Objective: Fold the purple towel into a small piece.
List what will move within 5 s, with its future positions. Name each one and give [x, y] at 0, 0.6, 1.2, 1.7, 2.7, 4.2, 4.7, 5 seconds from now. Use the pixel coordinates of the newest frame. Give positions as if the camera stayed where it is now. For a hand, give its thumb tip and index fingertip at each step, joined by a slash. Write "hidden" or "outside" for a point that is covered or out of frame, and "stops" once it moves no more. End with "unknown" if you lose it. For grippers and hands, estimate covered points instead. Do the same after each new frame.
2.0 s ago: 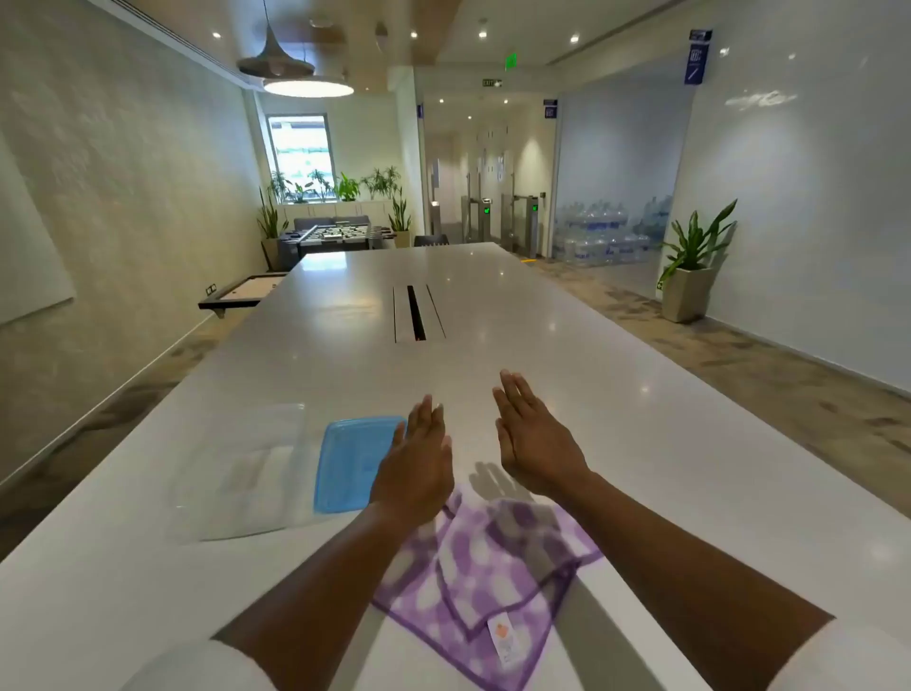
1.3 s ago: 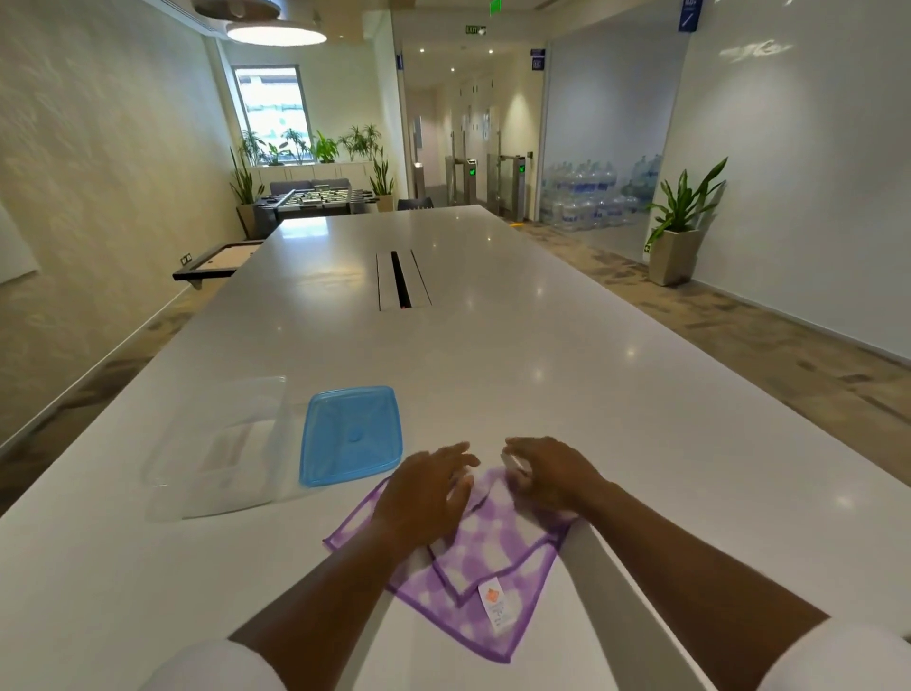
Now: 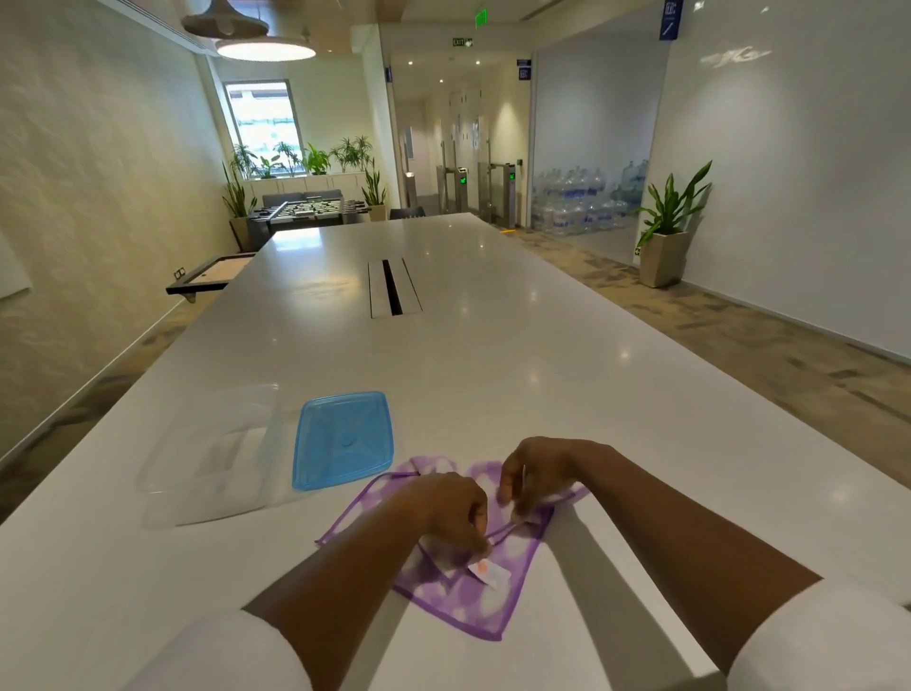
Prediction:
purple patterned towel: [455, 549] [460, 499] [469, 451] [469, 425] [465, 474] [479, 479] [490, 484] [475, 468]
left hand: [494, 541]/[478, 521] [441, 373]/[439, 375] [407, 308]/[402, 314] [398, 321]/[399, 319] [386, 504]/[391, 491] [393, 517]/[399, 510] [487, 484]/[485, 479] [562, 525]/[532, 500]
right hand: [514, 514]/[505, 504] [536, 382]/[531, 382] [547, 304]/[549, 300] [534, 319]/[527, 312] [559, 480]/[537, 472] [555, 539]/[554, 528] [535, 452]/[535, 449] [555, 464]/[554, 455]

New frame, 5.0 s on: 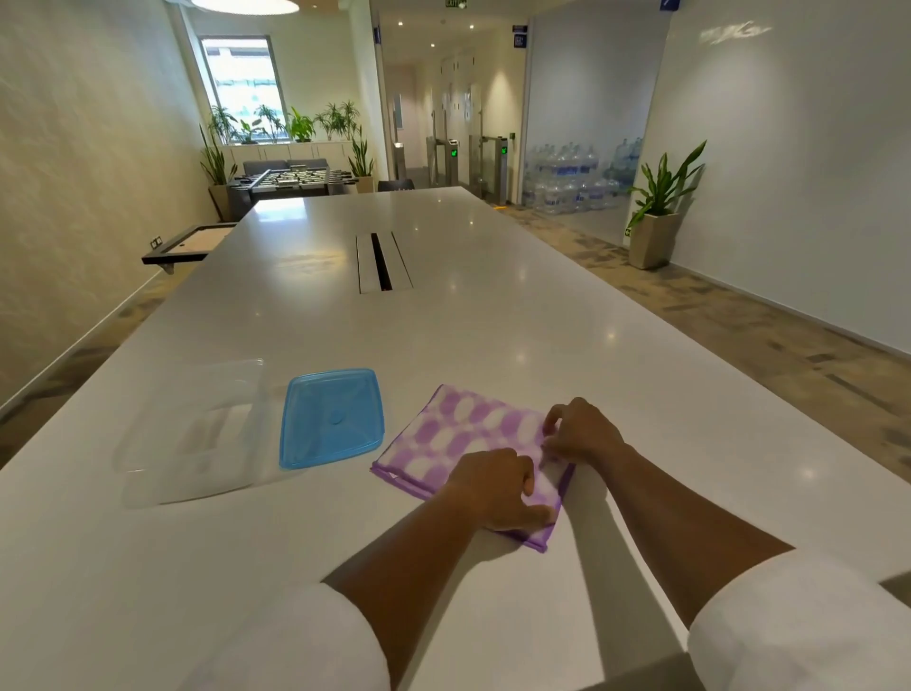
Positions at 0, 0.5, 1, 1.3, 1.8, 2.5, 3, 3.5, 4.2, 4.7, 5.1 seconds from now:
purple patterned towel: [470, 449] [479, 424] [470, 420] [468, 413] [477, 446] [466, 472] [464, 475] [476, 481] stops
left hand: [555, 505]/[525, 479] [469, 479]/[480, 456] [453, 466]/[452, 456] [447, 456]/[445, 451] [426, 400]/[420, 427] [412, 438]/[405, 440] [422, 434]/[412, 422] [476, 451]/[467, 435] [475, 468]/[445, 432] [455, 445]/[449, 444] [454, 467]/[447, 475]
right hand: [548, 445]/[547, 435] [537, 464]/[542, 456] [526, 451]/[521, 439] [534, 420]/[523, 422] [532, 382]/[533, 380] [510, 414]/[514, 416] [521, 423]/[512, 411] [483, 446]/[476, 433] [482, 453]/[491, 423] [492, 438]/[533, 435] [494, 446]/[515, 448]

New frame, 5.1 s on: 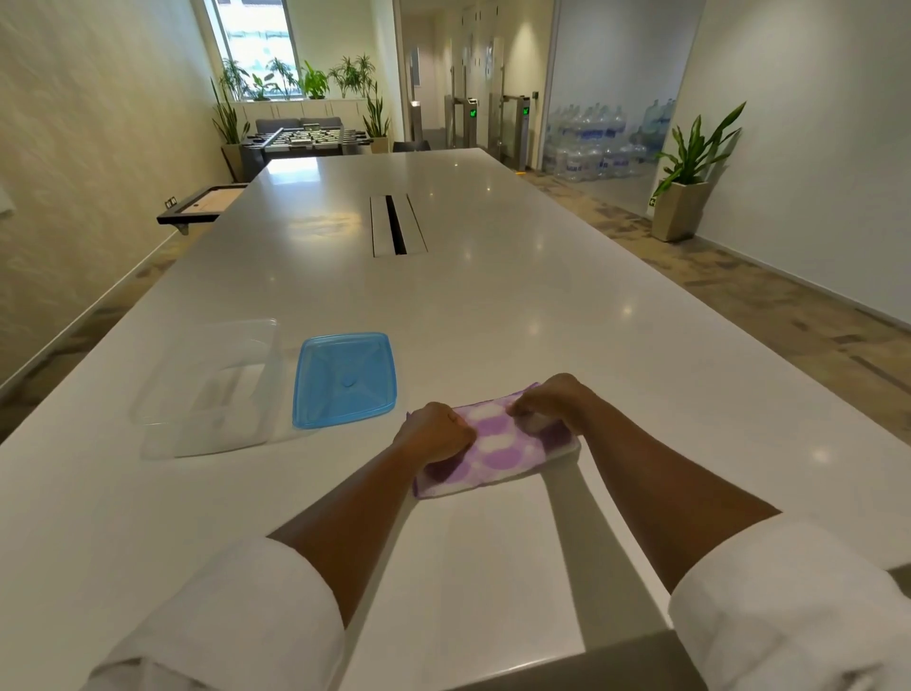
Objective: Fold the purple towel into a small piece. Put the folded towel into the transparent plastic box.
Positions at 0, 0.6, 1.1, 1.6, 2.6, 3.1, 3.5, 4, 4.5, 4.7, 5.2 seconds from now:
purple patterned towel: [492, 445] [465, 443] [452, 446] [446, 455] [465, 458] [460, 446] [458, 436] [408, 362] [327, 331] [283, 325] [202, 340]
left hand: [467, 432]/[459, 441] [449, 357]/[465, 436] [461, 387]/[469, 417] [414, 406]/[419, 413] [453, 410]/[453, 406] [478, 446]/[444, 397] [488, 455]/[451, 382] [390, 333]/[376, 353] [287, 296]/[293, 306] [250, 283]/[253, 288] [176, 297]/[174, 303]
right hand: [508, 413]/[529, 416] [443, 383]/[454, 400] [454, 375]/[446, 403] [438, 428]/[433, 407] [462, 420]/[454, 414] [451, 430]/[469, 397] [450, 411]/[460, 410] [441, 360]/[434, 349] [345, 316]/[353, 316] [307, 305]/[319, 301] [238, 314]/[239, 311]

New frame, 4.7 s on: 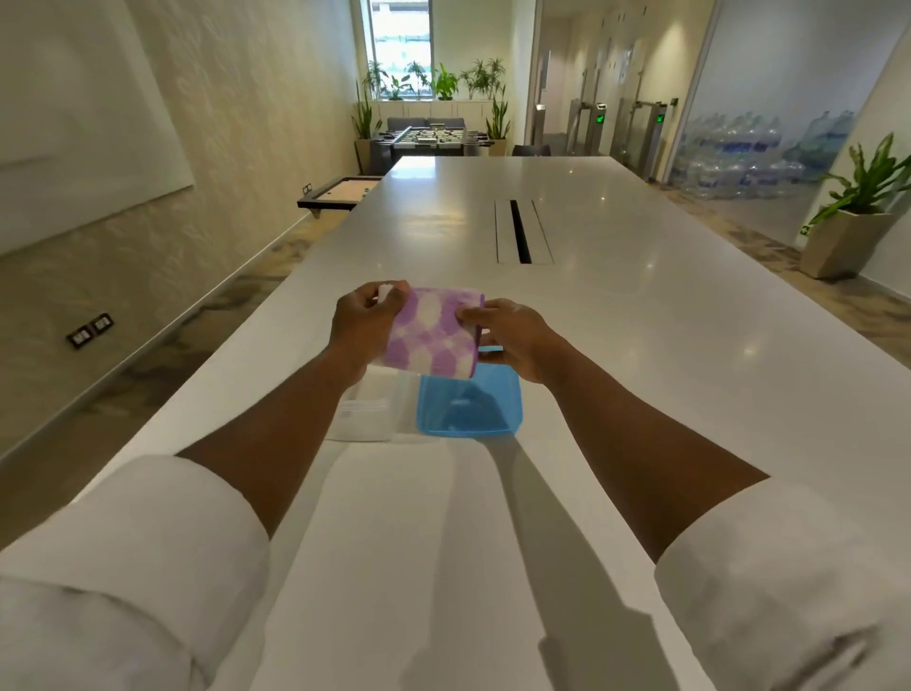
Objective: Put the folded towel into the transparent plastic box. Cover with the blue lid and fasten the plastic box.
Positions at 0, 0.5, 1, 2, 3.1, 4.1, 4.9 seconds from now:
purple patterned towel: [431, 332] [351, 332] [347, 371] [356, 394] stops
blue plastic lid: [471, 395] [471, 395] [471, 395] [471, 395] [472, 389] [480, 362] [426, 307]
left hand: [406, 284]/[404, 288] [336, 289]/[331, 293] [333, 341]/[329, 340] [344, 365]/[347, 366] [454, 366]/[447, 348] [486, 304]/[484, 344] [394, 267]/[431, 283]
right hand: [457, 314]/[464, 310] [386, 312]/[386, 309] [381, 342]/[374, 335] [384, 324]/[384, 332] [505, 361]/[502, 355] [493, 298]/[480, 328] [433, 282]/[448, 303]

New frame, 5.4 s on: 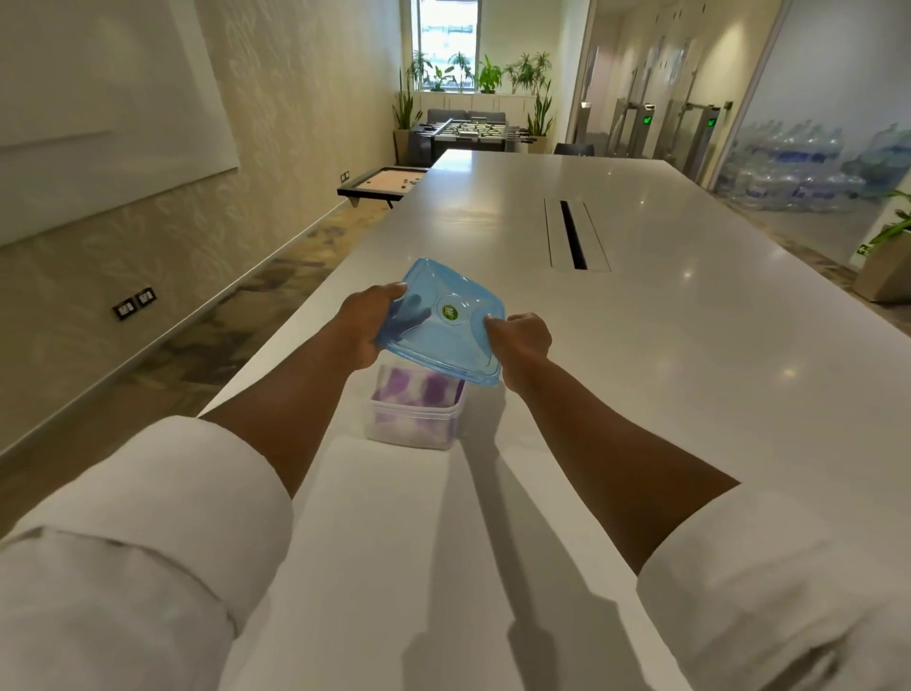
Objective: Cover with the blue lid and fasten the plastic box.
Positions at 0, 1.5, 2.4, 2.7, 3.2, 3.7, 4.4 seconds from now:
blue plastic lid: [447, 319] [413, 356] [413, 361] [414, 362] stops
left hand: [409, 290]/[419, 298] [370, 336]/[366, 357] [366, 337]/[367, 351] [377, 310]/[373, 336] [395, 305]/[388, 324] stops
right hand: [487, 320]/[494, 333] [463, 346]/[482, 357] [454, 348]/[470, 358] [463, 331]/[482, 348] [473, 315]/[474, 339] [476, 316]/[485, 331] [477, 316]/[486, 330]

